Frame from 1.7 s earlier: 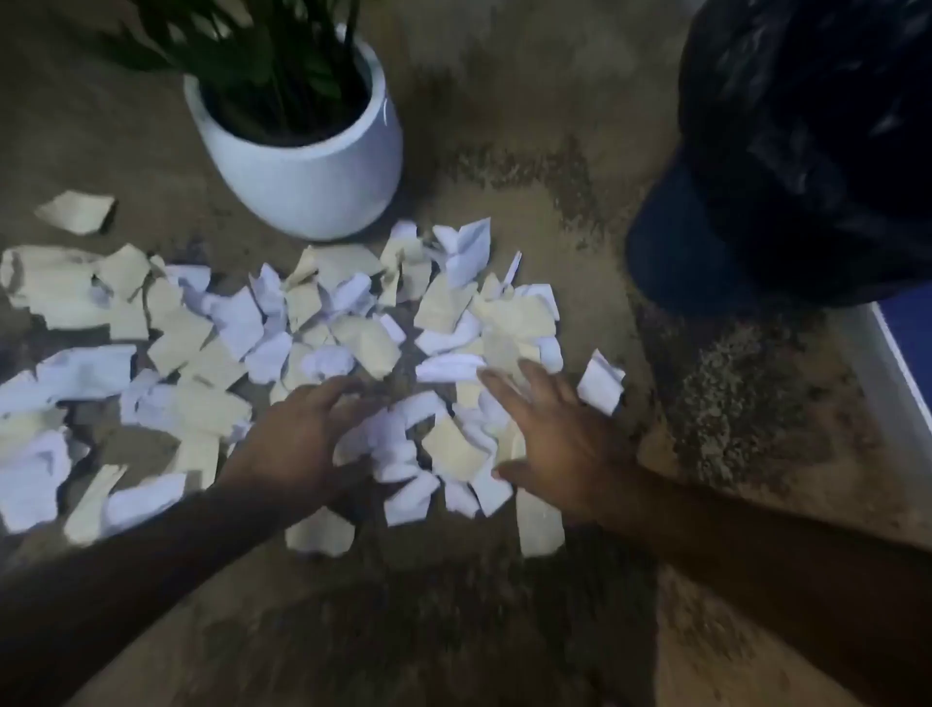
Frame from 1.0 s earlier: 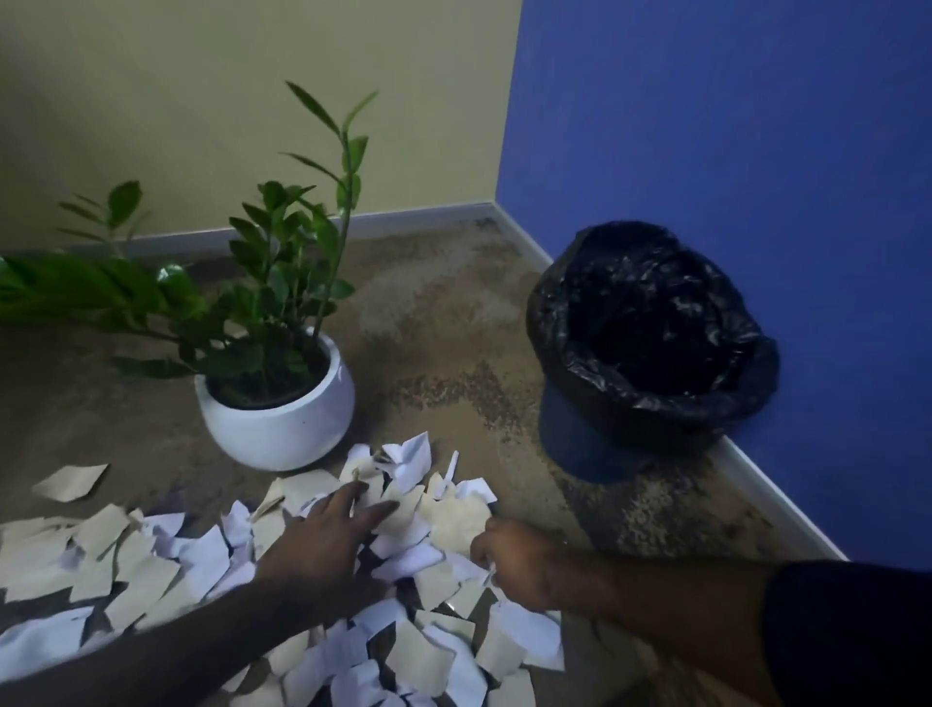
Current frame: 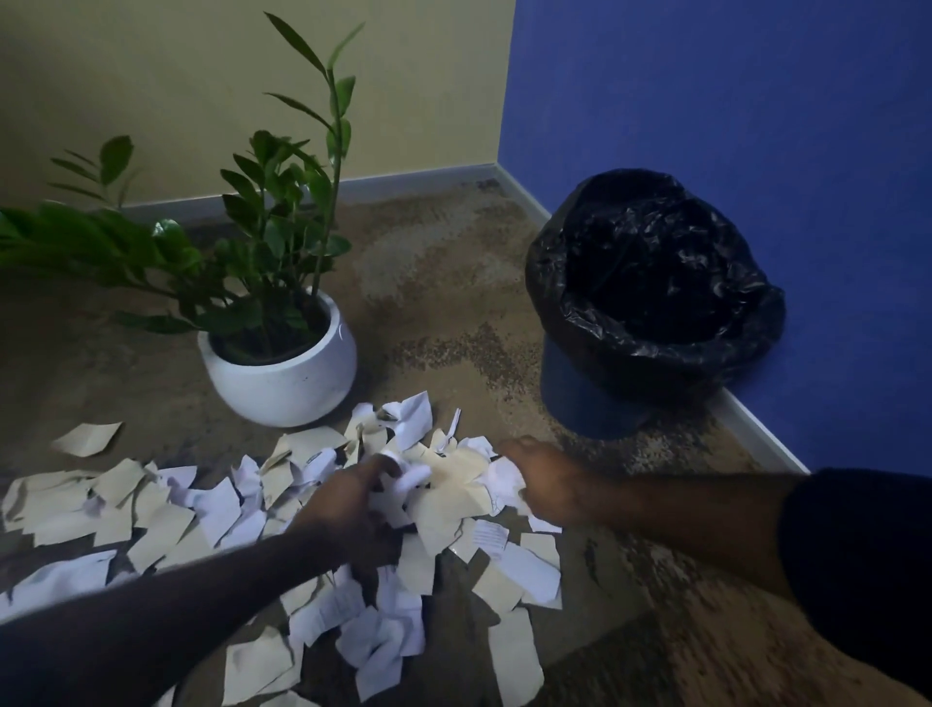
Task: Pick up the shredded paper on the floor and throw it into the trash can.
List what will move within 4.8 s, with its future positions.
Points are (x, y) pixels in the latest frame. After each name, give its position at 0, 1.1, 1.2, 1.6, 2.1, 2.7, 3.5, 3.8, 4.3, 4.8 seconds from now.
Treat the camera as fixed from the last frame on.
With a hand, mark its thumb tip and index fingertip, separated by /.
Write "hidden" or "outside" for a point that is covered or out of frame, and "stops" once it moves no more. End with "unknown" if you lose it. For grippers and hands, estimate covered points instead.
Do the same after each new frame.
handful of torn paper scraps: (498, 488) (513, 414) (535, 338) (660, 258) hidden hidden hidden hidden hidden hidden
handful of torn paper scraps: (400, 485) (381, 409) (389, 378) (505, 306) (645, 233) hidden hidden hidden hidden hidden
handful of torn paper scraps: hidden hidden hidden hidden hidden hidden (470, 499) (445, 509) (487, 494) (543, 583)
handful of torn paper scraps: hidden hidden hidden hidden hidden (439, 552) (439, 552) (439, 552) (435, 556) (460, 554)
left hand: (406, 514)/(404, 473) (384, 436)/(374, 435) (398, 402)/(383, 402) (519, 332)/(504, 330) (674, 245)/(652, 230) (546, 344)/(561, 327) (391, 558)/(400, 524) (400, 574)/(408, 519) (419, 642)/(453, 521) (436, 574)/(461, 550)
right hand: (517, 496)/(494, 438) (517, 376)/(505, 361) (543, 306)/(536, 287) (686, 247)/(695, 226) (719, 244)/(712, 226) (657, 235)/(653, 221) (473, 571)/(453, 476) (450, 594)/(416, 515) (487, 508)/(483, 492) (545, 583)/(509, 560)

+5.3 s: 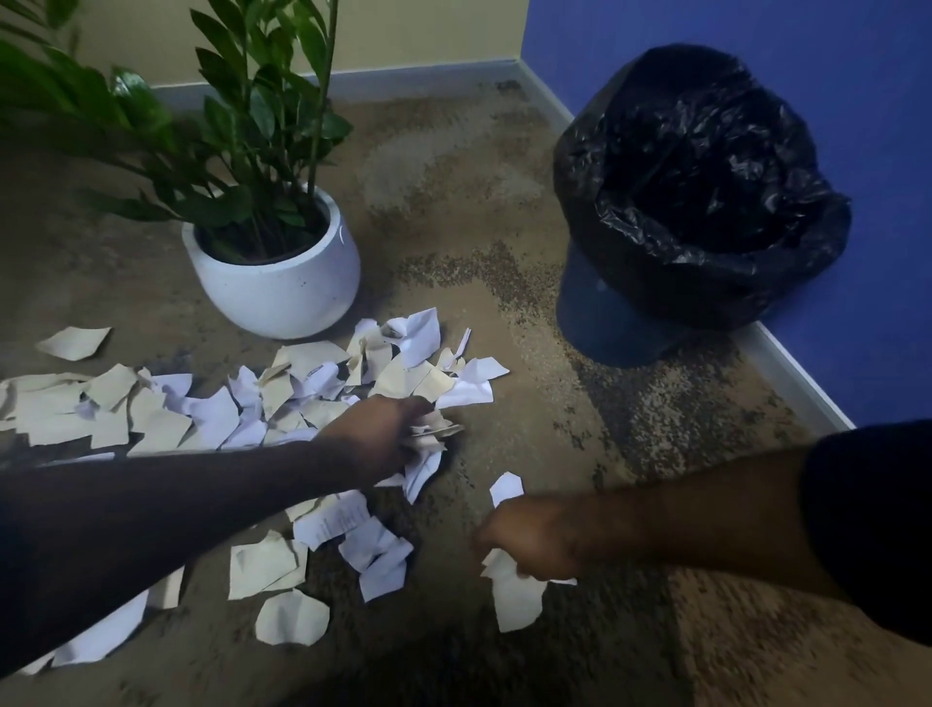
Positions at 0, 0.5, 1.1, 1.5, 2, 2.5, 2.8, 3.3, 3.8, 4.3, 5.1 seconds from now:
handful of torn paper scraps: (510, 571) (520, 438) (657, 99) (709, 183) hidden hidden hidden hidden hidden hidden hidden
handful of torn paper scraps: (425, 445) (412, 407) (477, 219) (607, 155) (680, 159) hidden hidden hidden hidden hidden hidden
handful of torn paper scraps: hidden hidden hidden hidden hidden (419, 352) (419, 352) (419, 352) (396, 349) (446, 406) (440, 471)
handful of torn paper scraps: hidden hidden hidden hidden hidden (315, 367) (315, 367) (309, 372) (292, 385) (294, 381) (303, 374)
left hand: (413, 452)/(431, 420) (398, 407)/(404, 399) (502, 220)/(495, 215) (652, 149)/(628, 119) (717, 166)/(696, 163) (455, 280)/(460, 268) (288, 455)/(287, 404) (304, 435)/(297, 350) (270, 400)/(287, 382) (254, 381)/(278, 362) (272, 370)/(293, 348)
right hand: (522, 562)/(488, 543) (521, 437)/(521, 417) (662, 110)/(656, 89) (723, 181)/(732, 159) (758, 158)/(743, 153) (669, 146)/(657, 144) (482, 285)/(475, 285) (453, 385)/(452, 371) (391, 376)/(379, 294) (448, 406)/(437, 404) (450, 465)/(436, 458)

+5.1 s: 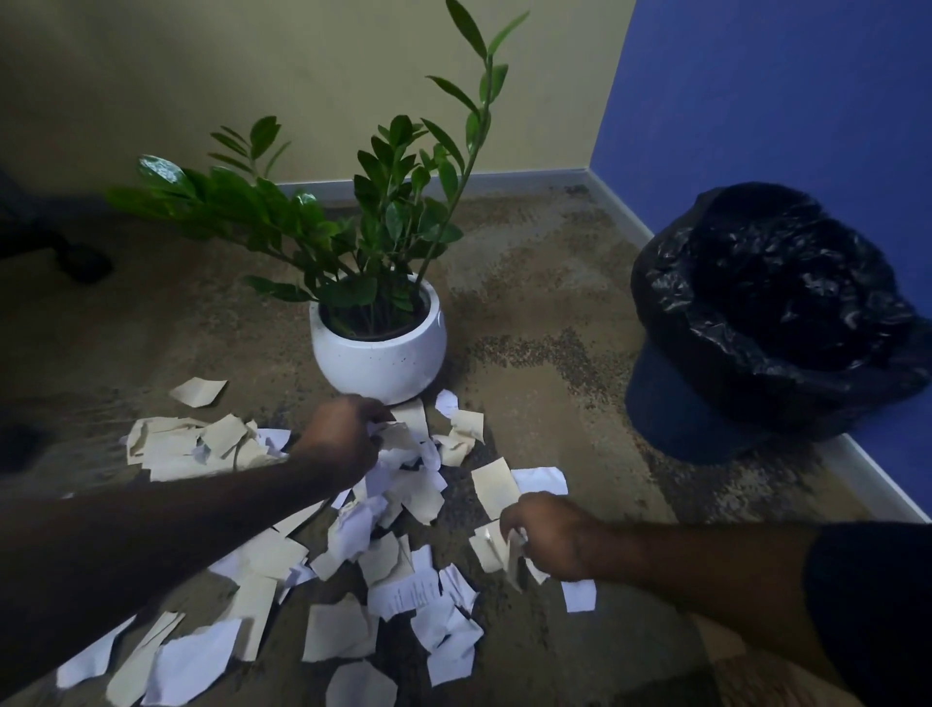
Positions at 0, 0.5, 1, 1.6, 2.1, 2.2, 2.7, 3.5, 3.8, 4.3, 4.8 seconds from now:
handful of torn paper scraps: (507, 551) (578, 391) (809, 234) hidden hidden hidden hidden hidden hidden hidden hidden
handful of torn paper scraps: (393, 440) (457, 387) (604, 282) (807, 246) hidden hidden hidden hidden hidden hidden hidden
handful of torn paper scraps: (513, 484) (513, 484) (513, 484) (513, 484) (513, 484) (513, 484) (513, 484) (513, 484) (503, 487) (491, 501) (458, 467)
handful of torn paper scraps: (434, 615) (434, 615) (434, 615) (434, 615) (434, 615) (434, 615) (434, 615) (440, 633) (460, 527) (410, 460) (397, 462)
left hand: (371, 436)/(389, 417) (440, 386)/(458, 373) (605, 275)/(614, 253) (793, 263)/(815, 224) (740, 291)/(749, 278) (659, 332)/(661, 316) (366, 630)/(391, 524) (448, 615)/(464, 599) (446, 525)/(472, 510) (414, 460)/(412, 442) (398, 459)/(395, 442)
right hand: (523, 548)/(507, 538) (581, 399)/(578, 378) (813, 239)/(837, 214) (893, 265)/(880, 254) (861, 249)/(853, 248) (827, 234)/(824, 238) (559, 448)/(553, 445) (552, 576)/(515, 515) (513, 524)/(501, 466) (495, 499)/(489, 478) (458, 468)/(459, 452)

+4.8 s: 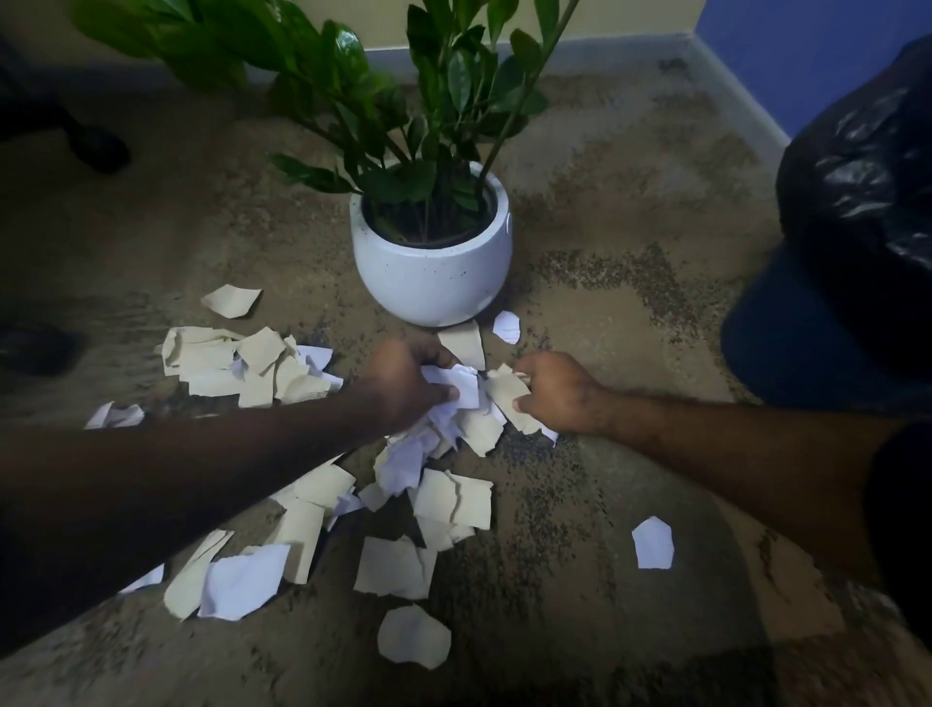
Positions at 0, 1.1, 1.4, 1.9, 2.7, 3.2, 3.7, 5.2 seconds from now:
handful of torn paper scraps: (514, 399) outside outside hidden hidden hidden hidden hidden
handful of torn paper scraps: (451, 394) (592, 345) (652, 331) outside hidden hidden hidden hidden
handful of torn paper scraps: hidden hidden hidden hidden (657, 542) (657, 542) (648, 555) (431, 629)
handful of torn paper scraps: (430, 525) (430, 525) (430, 525) (430, 525) (430, 525) (430, 525) (436, 530) (434, 456)
left hand: (453, 390)/(449, 370) (594, 333)/(585, 324) (654, 316)/(649, 306) outside (891, 231)/(925, 232) (407, 550)/(446, 498) (420, 573)/(502, 470) (442, 425)/(430, 421)
right hand: (518, 402)/(518, 384) outside outside outside outside (699, 488)/(667, 467) (661, 567)/(619, 524) (436, 607)/(419, 601)

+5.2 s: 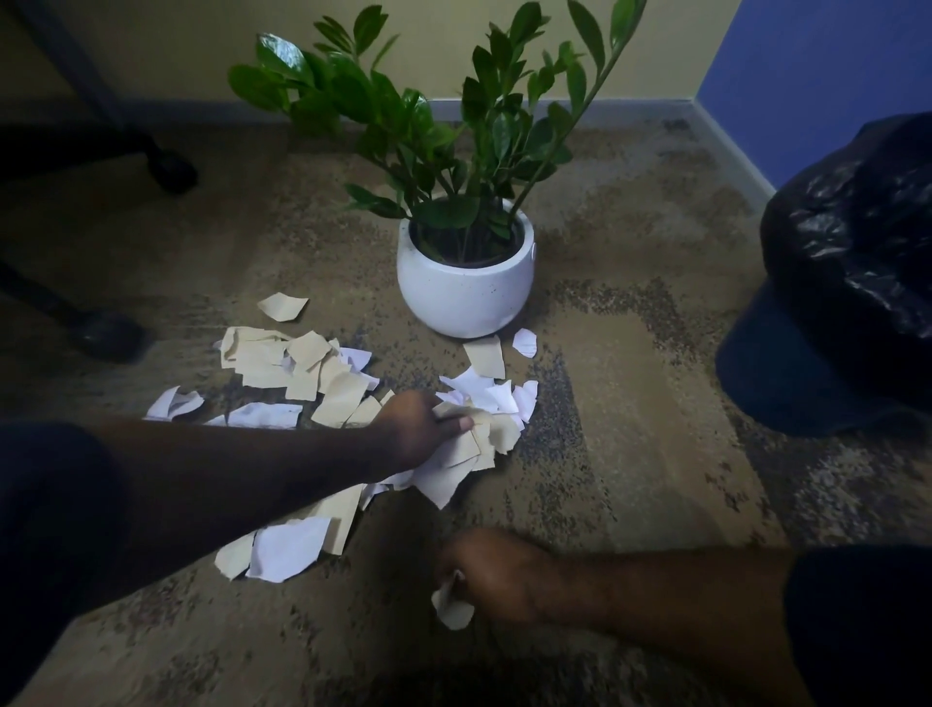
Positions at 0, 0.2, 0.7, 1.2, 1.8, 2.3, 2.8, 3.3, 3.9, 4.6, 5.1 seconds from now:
handful of torn paper scraps: (453, 601) (483, 501) (508, 426) (536, 425) (554, 441) (532, 469) (634, 367) outside outside hidden hidden
handful of torn paper scraps: (459, 449) (453, 446) (450, 449) (463, 443) (469, 443) (454, 441) (544, 351) (918, 148) outside hidden hidden
left hand: (471, 418)/(459, 416) (461, 413)/(445, 422) (454, 413)/(440, 418) (470, 407)/(451, 413) (474, 409)/(459, 409) (466, 410)/(447, 410) (535, 325)/(538, 331) (904, 102)/(859, 123) outside (548, 324)/(558, 307) (442, 421)/(455, 360)
right hand: (458, 580)/(442, 575) (479, 497)/(485, 494) (510, 429)/(511, 422) (547, 422)/(534, 379) (568, 447)/(564, 439) (538, 466)/(532, 459) (631, 366)/(633, 360) outside outside (869, 232)/(857, 213) (539, 417)/(525, 373)

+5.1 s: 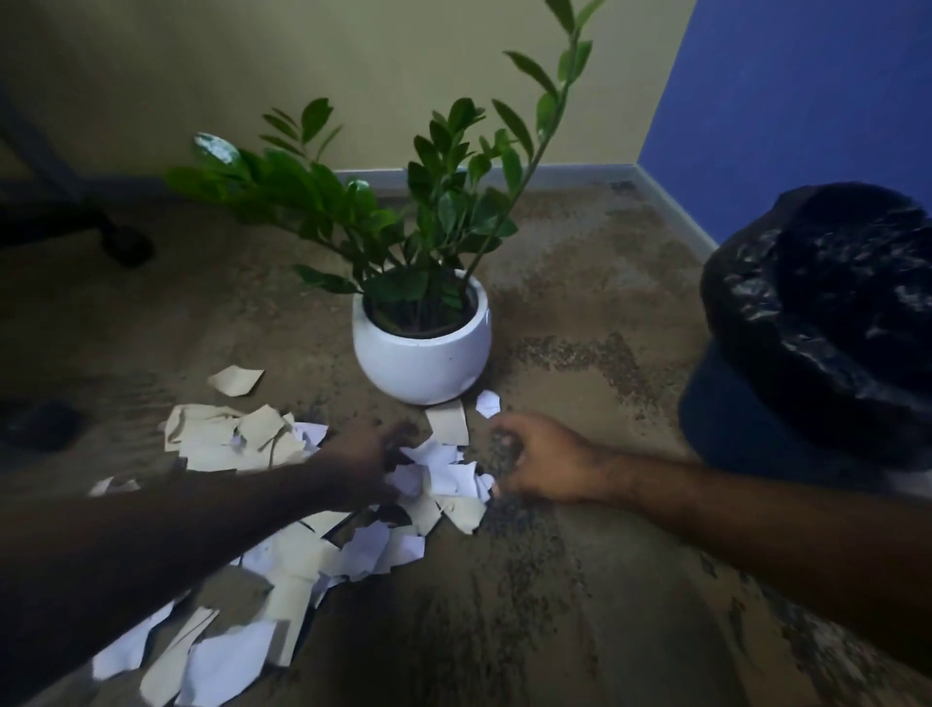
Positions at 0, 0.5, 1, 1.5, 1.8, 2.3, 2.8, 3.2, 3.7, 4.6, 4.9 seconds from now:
handful of torn paper scraps: (463, 493) (447, 485) (475, 426) (465, 461) (493, 466) (624, 400) (919, 261) hidden hidden hidden hidden
handful of torn paper scraps: (422, 478) (426, 487) (434, 483) (439, 497) (440, 494) (537, 407) (684, 344) (759, 346) outside hidden hidden
left hand: (400, 501)/(414, 431) (415, 519)/(440, 443) (412, 511)/(425, 473) (407, 495)/(425, 494) (419, 493)/(431, 486) (518, 420)/(525, 411) (649, 374)/(659, 354) (734, 372)/(741, 350) outside (474, 434)/(472, 410) (321, 559)/(345, 480)
right hand: (500, 492)/(484, 444) (455, 502)/(446, 477) (465, 436)/(470, 420) (464, 468)/(464, 465) (492, 473)/(490, 462) (613, 408)/(620, 393) (904, 257)/(924, 248) (905, 277)/outside outside (669, 369)/(679, 374) (558, 467)/(565, 458)

